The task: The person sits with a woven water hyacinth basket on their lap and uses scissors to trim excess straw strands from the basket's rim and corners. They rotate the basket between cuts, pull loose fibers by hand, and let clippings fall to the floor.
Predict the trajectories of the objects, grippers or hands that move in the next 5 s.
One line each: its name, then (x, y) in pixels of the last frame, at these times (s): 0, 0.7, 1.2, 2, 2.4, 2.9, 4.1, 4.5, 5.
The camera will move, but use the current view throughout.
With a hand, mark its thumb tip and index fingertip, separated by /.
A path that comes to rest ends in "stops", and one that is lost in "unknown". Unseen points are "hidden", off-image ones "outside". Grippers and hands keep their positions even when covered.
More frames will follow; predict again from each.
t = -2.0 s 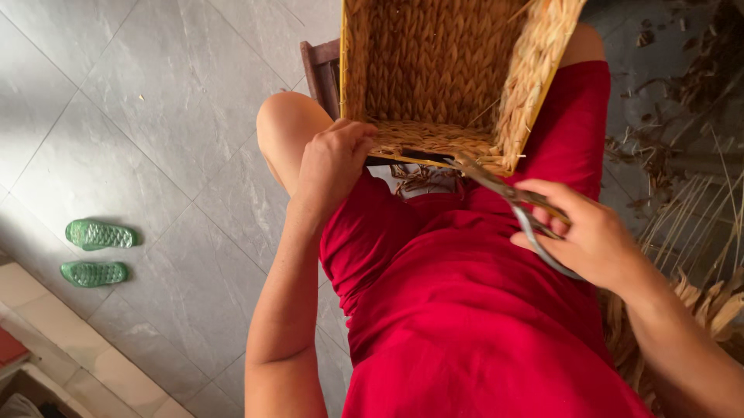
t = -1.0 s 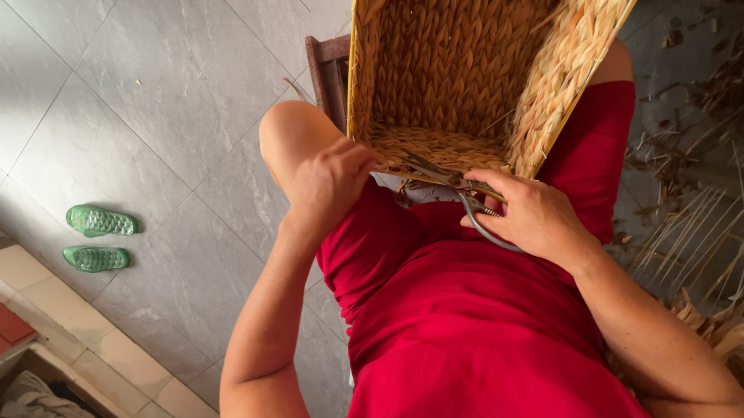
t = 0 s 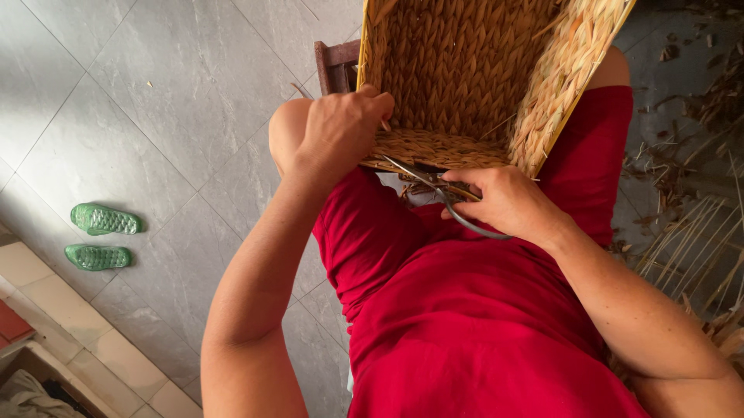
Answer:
woven water hyacinth basket: (472, 77) (469, 70) (470, 68) (469, 45) (465, 12) (472, 6) (508, 45) (503, 53) (517, 53)
metal scissors: (442, 188) (438, 176) (421, 176) (561, 116) (538, 116) (537, 122) (650, 86) (540, 152) (533, 166)
left hand: (372, 112)/(379, 115) (370, 138)/(368, 136) (374, 129)/(372, 129) (376, 29)/outside (357, 45)/outside (357, 52)/(341, 2) (408, 34)/outside (386, 85)/(369, 45) (412, 43)/outside
right hand: (448, 212)/(449, 178) (440, 209)/(442, 162) (427, 200)/(428, 162) (533, 151)/(575, 116) (525, 148)/(555, 111) (528, 156)/(556, 114) (611, 109)/(651, 83) (527, 191)/(556, 148) (525, 204)/(546, 155)

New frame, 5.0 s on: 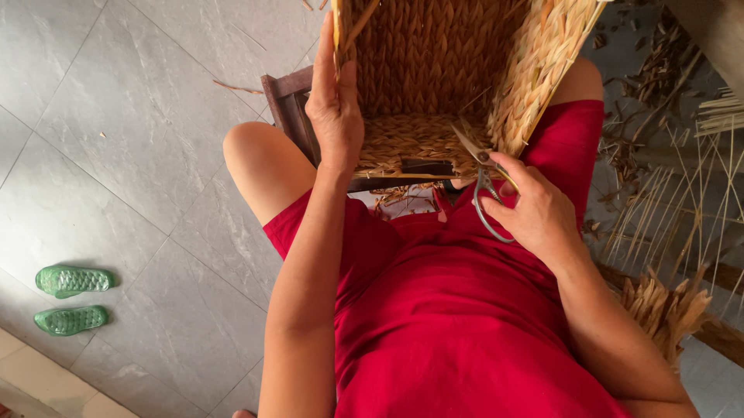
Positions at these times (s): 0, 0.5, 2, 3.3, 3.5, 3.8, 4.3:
metal scissors: (485, 166) (466, 151) (474, 164) (447, 143) (447, 142) (436, 135) (422, 139)
left hand: (349, 66)/(325, 27) (356, 56)/(341, 7) (409, 81)/(403, 74) (411, 106)/(415, 107) (408, 99)/(411, 103) (389, 80)/(390, 83) (381, 88)/(382, 90)
right hand: (484, 203)/(494, 153) (469, 180)/(475, 138) (474, 181)/(481, 148) (443, 162)/(459, 147) (444, 160)/(460, 151) (439, 161)/(445, 129) (427, 160)/(434, 132)

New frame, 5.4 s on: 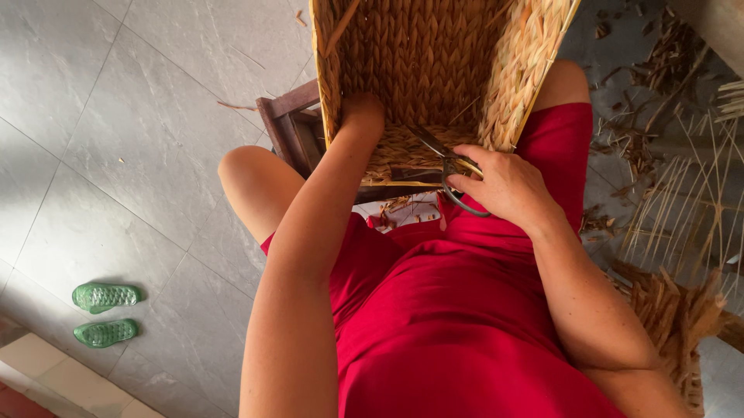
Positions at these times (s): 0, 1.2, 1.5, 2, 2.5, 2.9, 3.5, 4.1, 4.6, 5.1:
metal scissors: (449, 159) (399, 149) (397, 149) (449, 149) (536, 132) (549, 133) (540, 130) (487, 178) (462, 172) (462, 177)
left hand: (374, 109)/(373, 107) (378, 101)/(379, 99) (377, 101)/(380, 101) (374, 112)/(373, 110) (383, 112)/(388, 111) (459, 194)/(479, 181) (428, 142)/(437, 143) (436, 132)/(431, 130) (437, 131)/(434, 130) (431, 111)/(426, 115)
right hand: (450, 181)/(456, 149) (401, 163)/(404, 142) (399, 163)/(402, 141) (451, 160)/(451, 136) (534, 167)/(543, 127) (544, 168)/(553, 129) (535, 160)/(544, 123) (493, 213)/(501, 171) (461, 190)/(472, 160) (464, 195)/(470, 168)

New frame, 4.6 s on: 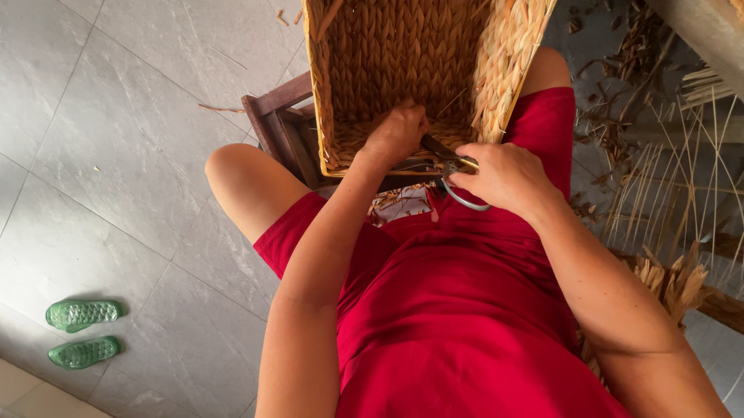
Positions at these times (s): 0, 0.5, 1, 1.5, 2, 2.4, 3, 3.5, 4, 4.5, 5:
metal scissors: (451, 164) (452, 168) (492, 179) (465, 165) (459, 164) (448, 167) (457, 158) (519, 177) (505, 176) (498, 175) (495, 175)
left hand: (423, 125)/(420, 125) (416, 106)/(412, 111) (443, 108)/(442, 109) (438, 110)/(438, 110) (433, 108)/(435, 107) (432, 107)/(435, 106) (426, 87)/(428, 85) (463, 133)/(467, 131) (469, 138)/(465, 133) stops
right hand: (451, 181)/(460, 152) (454, 185)/(459, 159) (496, 221)/(503, 172) (458, 189)/(480, 158) (456, 178)/(476, 152) (446, 167)/(468, 160) (456, 161)/(464, 140) (529, 221)/(537, 170) (511, 206)/(522, 169) (511, 187)/(519, 175) (514, 186)/(507, 167)

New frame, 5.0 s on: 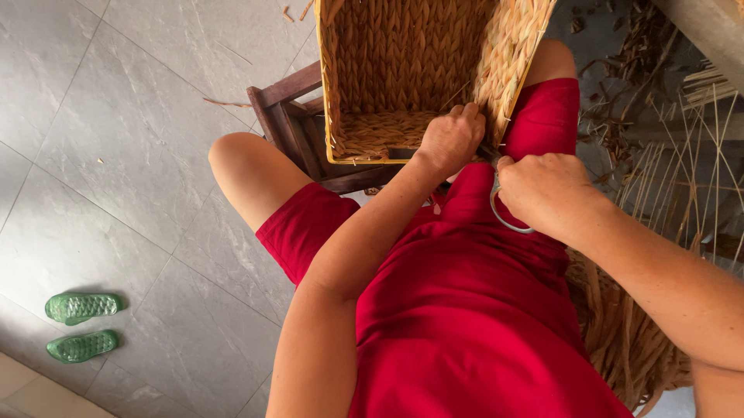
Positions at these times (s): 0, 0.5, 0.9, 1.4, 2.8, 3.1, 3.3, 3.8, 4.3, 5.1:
woven water hyacinth basket: (418, 52) (418, 52) (418, 52) (418, 52) (418, 49) (399, 59) (390, 64) (369, 59) (359, 65) (359, 62)
metal scissors: (498, 168) (496, 168) (498, 179) (546, 167) (574, 149) (526, 159) (525, 166) (524, 153) (553, 144) (542, 129)
left hand: (469, 137)/(472, 128) (469, 136)/(471, 127) (451, 114)/(454, 104) (276, 109)/(266, 104) outside unknown
right hand: (516, 179)/(509, 161) (519, 183)/(509, 159) (514, 201)/(512, 171) (555, 191)/(554, 155) (568, 186)/(581, 140) (530, 176)/(535, 146) (529, 181)/(532, 153) (526, 178)/(534, 145) (555, 188)/(566, 139) (547, 160)/(553, 117)

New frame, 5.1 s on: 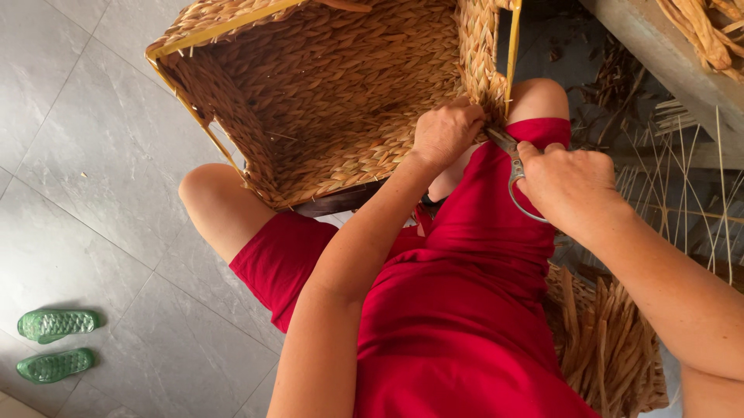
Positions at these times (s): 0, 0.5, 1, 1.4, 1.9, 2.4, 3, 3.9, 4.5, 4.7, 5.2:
metal scissors: (516, 157) (520, 157) (506, 155) (483, 156) (513, 144) (500, 144) (485, 147) (444, 132) (436, 132) (440, 130) (427, 127)
left hand: (481, 120)/(477, 120) (445, 104)/(446, 102) (453, 116)/(450, 110) (453, 117)/(451, 111) (461, 112)/(460, 105) (463, 112)/(460, 110) (461, 105)/(465, 100) (389, 107)/(384, 106) (391, 95)/(385, 99) (340, 92)/(349, 76) (369, 111)/(376, 104)
right hand: (521, 186)/(527, 145) (522, 199)/(532, 149) (511, 189)/(515, 150) (488, 180)/(492, 150) (516, 185)/(525, 135) (501, 175)/(516, 138) (484, 164)/(493, 141) (449, 164)/(455, 121) (443, 150)/(438, 126) (447, 146)/(443, 123) (431, 148)/(432, 117)

